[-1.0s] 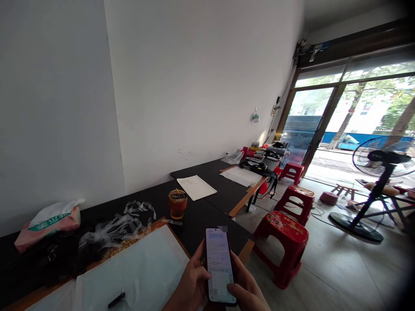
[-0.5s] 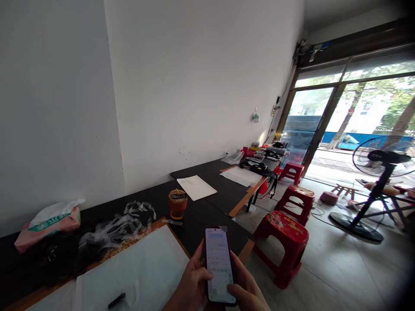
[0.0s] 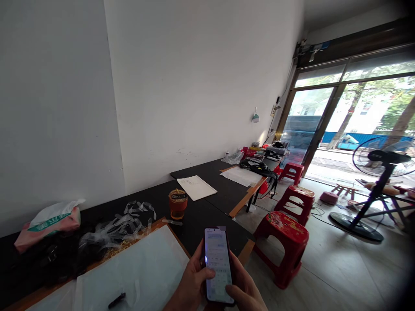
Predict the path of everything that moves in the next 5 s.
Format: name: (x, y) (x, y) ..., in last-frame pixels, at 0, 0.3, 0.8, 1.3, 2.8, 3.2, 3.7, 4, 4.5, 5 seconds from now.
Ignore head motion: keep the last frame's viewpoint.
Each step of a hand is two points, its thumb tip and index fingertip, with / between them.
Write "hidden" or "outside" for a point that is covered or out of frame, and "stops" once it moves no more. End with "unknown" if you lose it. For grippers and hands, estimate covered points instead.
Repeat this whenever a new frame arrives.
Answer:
left hand: (214, 274)/(207, 238) (211, 281)/(208, 238) (213, 278)/(208, 238) (217, 293)/(210, 237) (213, 273)/(209, 239) stops
right hand: (227, 283)/(223, 246) (229, 285)/(224, 247) (230, 288)/(223, 246) (231, 289)/(223, 247) (234, 262)/(228, 251) stops

